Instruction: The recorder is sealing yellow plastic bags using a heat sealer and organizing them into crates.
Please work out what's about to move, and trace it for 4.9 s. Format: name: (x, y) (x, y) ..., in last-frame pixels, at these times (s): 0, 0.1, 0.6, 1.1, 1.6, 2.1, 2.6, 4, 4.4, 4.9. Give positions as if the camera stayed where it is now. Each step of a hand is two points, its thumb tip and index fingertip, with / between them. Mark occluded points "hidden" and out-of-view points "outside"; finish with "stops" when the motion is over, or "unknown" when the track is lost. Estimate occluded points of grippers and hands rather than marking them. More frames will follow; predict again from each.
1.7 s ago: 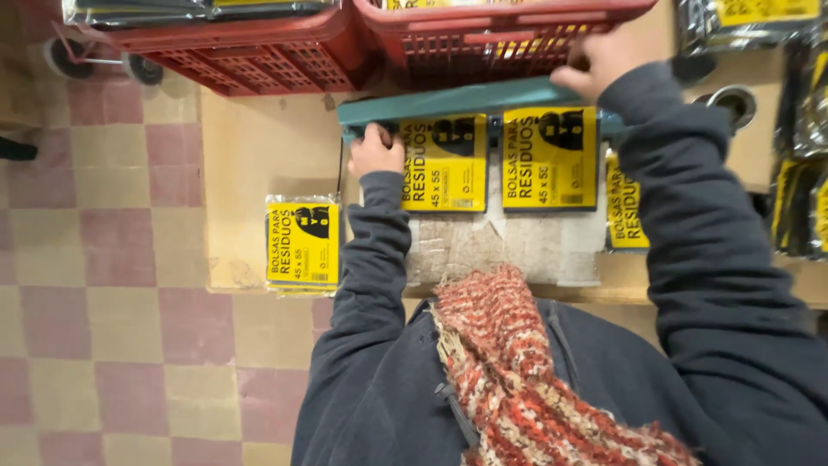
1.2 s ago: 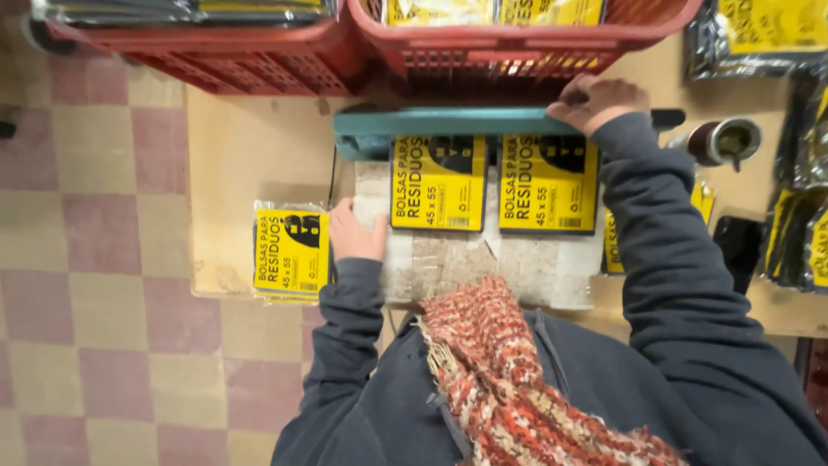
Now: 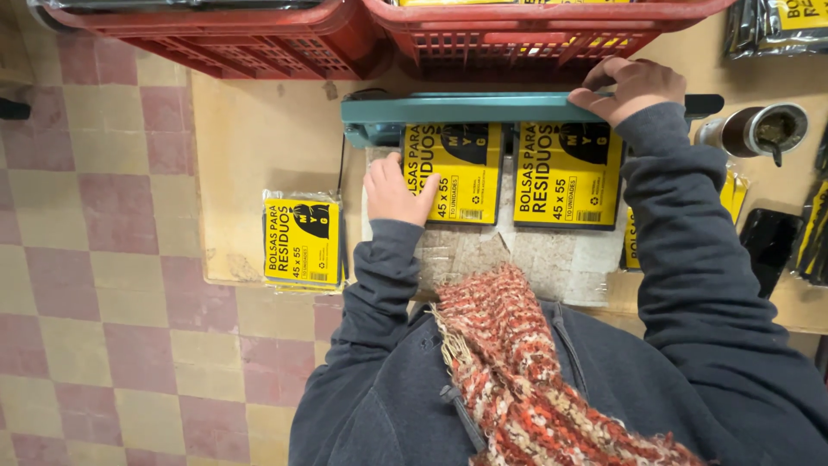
yellow garbage bag pack: (453, 173) (453, 173) (458, 162) (459, 160) (486, 158) (500, 184) hidden hidden hidden hidden
yellow garbage bag pack: (567, 175) (567, 175) (567, 175) (560, 155) (610, 164) (521, 186) (637, 198) hidden hidden hidden
small stack of yellow bag packs: (679, 220) (679, 220) (679, 220) (679, 220) (679, 220) (679, 220) (679, 220) (493, 236) (511, 326) (727, 361)
left hand: (434, 178)/(398, 155) (438, 176)/(396, 153) (446, 169)/(407, 146) (426, 166)/(417, 166) (448, 155)/(431, 133) (497, 177)/(485, 153) (588, 239)/(581, 219) (474, 230)/(475, 227) (455, 268)/(493, 255) (627, 296)/(631, 261)
right hand: (574, 96)/(595, 82) (575, 95)/(595, 81) (596, 68)/(595, 62) (572, 149)/(612, 129) (650, 147)/(673, 140) (559, 181)/(579, 176) (669, 188)/(686, 168) (493, 222)/(484, 200) (523, 287)/(528, 236) (666, 342)/(721, 296)

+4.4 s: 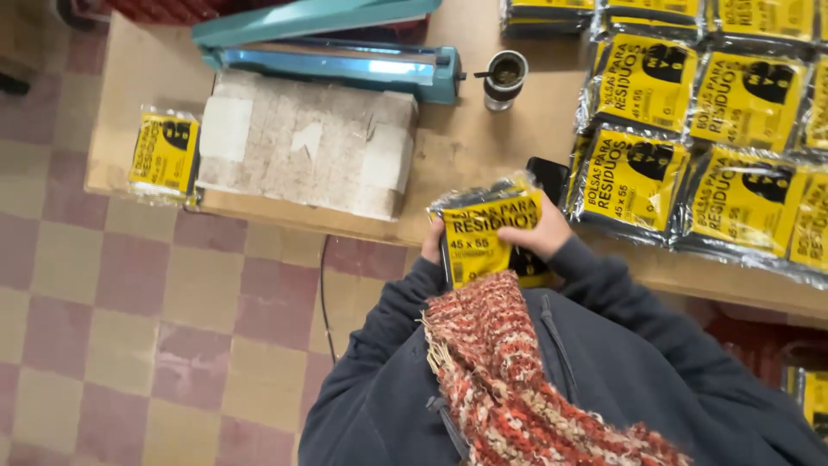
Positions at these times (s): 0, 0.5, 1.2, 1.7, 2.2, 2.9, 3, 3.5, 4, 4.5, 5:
small stack of yellow bag packs: (492, 236) (717, 268) outside outside outside hidden hidden hidden hidden hidden hidden
left hand: (436, 218)/(474, 211) (601, 250)/(605, 220) outside outside outside (551, 234)/(555, 239) (517, 222)/(520, 226) (637, 33)/(622, 33) outside outside outside
right hand: (502, 234)/(510, 189) (635, 293)/(687, 253) outside outside outside (661, 252)/(649, 244) (670, 241)/(658, 232) outside outside outside outside

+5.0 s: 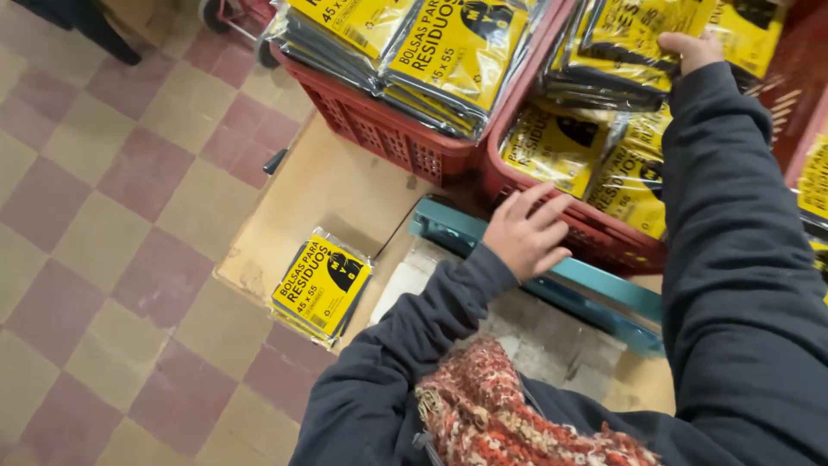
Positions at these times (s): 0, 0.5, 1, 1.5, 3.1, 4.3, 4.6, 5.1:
thick stack of yellow bag packs: (627, 39) (514, 231) (412, 224) (412, 234) (404, 188) stops
thick stack of yellow bag packs: (634, 179) (634, 179) (634, 179) (664, 193) (477, 304) (407, 296) (378, 288) (378, 288)
left hand: (568, 251)/(558, 229) (384, 248)/(424, 210) (383, 231)/(381, 214) (383, 229)/(367, 204) (345, 333)/(364, 294) (407, 266)/(381, 249) (372, 227)/(356, 219) (385, 219)/(380, 218)
right hand: (668, 34)/(671, 25) (582, 231)/(573, 223) (428, 248)/(439, 233) (640, 167)/(648, 182) (494, 271)/(498, 250) outside outside (530, 401)/(533, 392)

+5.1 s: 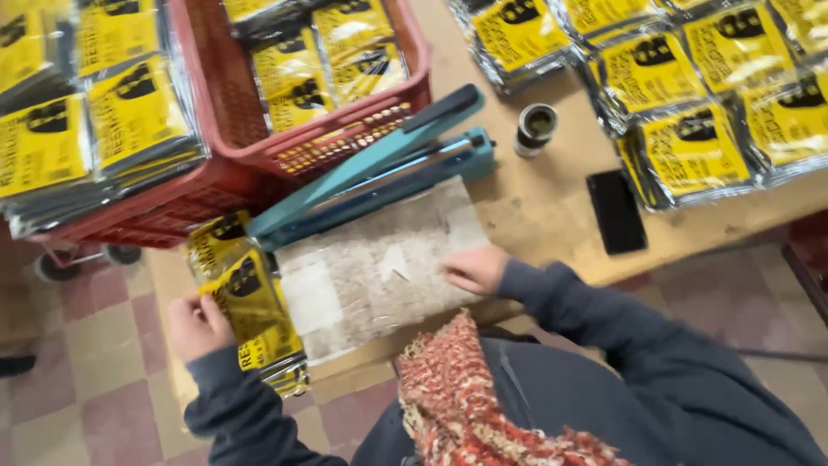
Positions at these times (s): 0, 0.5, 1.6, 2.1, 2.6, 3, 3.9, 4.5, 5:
yellow garbage bag pack: (246, 298) (419, 279) (421, 243) (446, 237) (438, 210) (435, 210) (434, 215) (432, 213) (425, 208)
yellow garbage bag pack: hidden (253, 316) (247, 333) (353, 281) (357, 249) (347, 243) (344, 247) stops
left hand: (208, 296)/(205, 300) (367, 253)/(359, 246) (209, 326)/(209, 332) (289, 256)/(286, 257) (304, 232)/(297, 237) (308, 271)/(281, 270) (391, 280)/(388, 245) (423, 274)/(408, 237) (417, 273)/(405, 240)
right hand: (450, 284)/(448, 276) (415, 237)/(411, 235) (437, 209)/(438, 207) (452, 181)/(454, 180) (448, 152)/(452, 152) (446, 194)/(457, 171) (451, 199)/(446, 176) (456, 191)/(450, 175) (384, 139)/(397, 128)

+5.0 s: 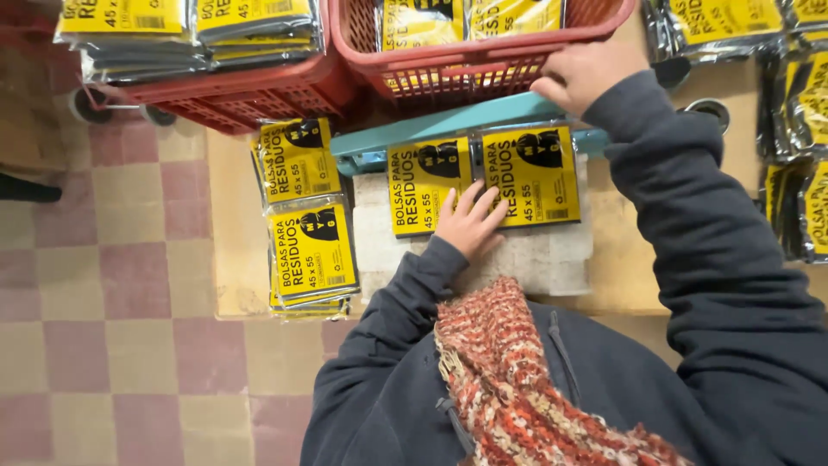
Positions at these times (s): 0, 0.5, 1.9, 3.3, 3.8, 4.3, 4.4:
teal heat sealer with lever arm: (492, 120) (478, 133) (483, 124) (493, 100) stops
yellow garbage bag pack: (530, 175) (534, 181) (534, 181) (541, 168) (532, 212) (663, 218) (646, 210)
yellow garbage bag pack: (431, 185) (433, 188) (433, 188) (452, 176) (508, 203) hidden hidden
left hand: (500, 239)/(504, 202) (486, 250)/(482, 226) (311, 199)/(304, 203) (425, 167)/(414, 163) (475, 198)/(475, 179) (302, 201)/(269, 204) (301, 203)/(267, 208)
right hand: (538, 86)/(554, 78) (530, 114)/(550, 105) (535, 108)/(560, 102) (566, 155)/(581, 141) (564, 197)/(572, 174) (697, 204)/(702, 204) (676, 198)/(686, 195)

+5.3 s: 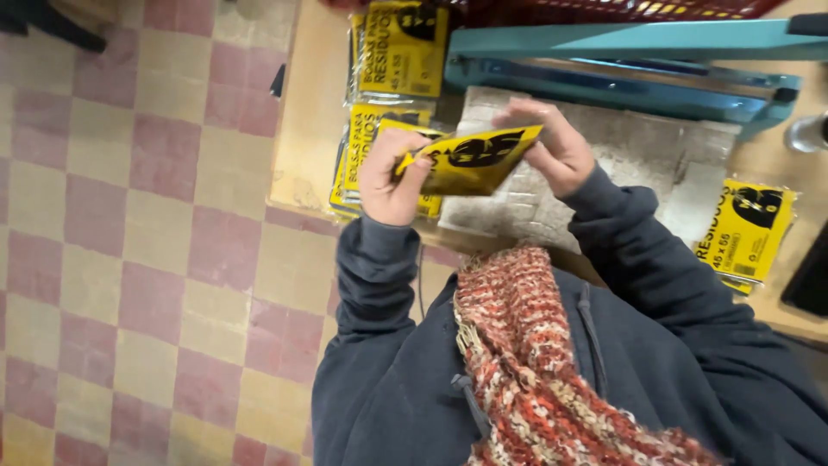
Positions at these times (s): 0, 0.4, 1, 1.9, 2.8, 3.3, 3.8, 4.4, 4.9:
teal heat sealer with lever arm: (634, 58) (634, 58) (634, 58) (634, 58) (599, 68) (588, 73) (589, 58) (586, 57) (613, 52)
yellow garbage bag pack: (476, 158) (616, 159) (639, 141) (640, 139) (653, 135) stops
yellow garbage bag pack: (446, 162) (533, 148) (519, 126) (525, 127) (533, 122) stops
yellow garbage bag pack: hidden (395, 170) (395, 170) (395, 170) (395, 170) (395, 170) (396, 170) (380, 156) (389, 153)
left hand: (430, 154)/(426, 144) (499, 100)/(501, 94) (479, 83)/(464, 86) (487, 84)/(469, 88) (539, 234)/(556, 225) (494, 201)/(496, 191) (375, 137)/(357, 141) (337, 107)/(332, 107) (362, 94)/(355, 100)
right hand: (527, 151)/(521, 116) (663, 124)/(652, 128) (717, 97)/(737, 99) (717, 89)/(734, 102) (665, 56)/(673, 45) (669, 72)/(690, 58) (688, 62)/(704, 59) (682, 56)/(702, 50) (723, 23)/(727, 21)

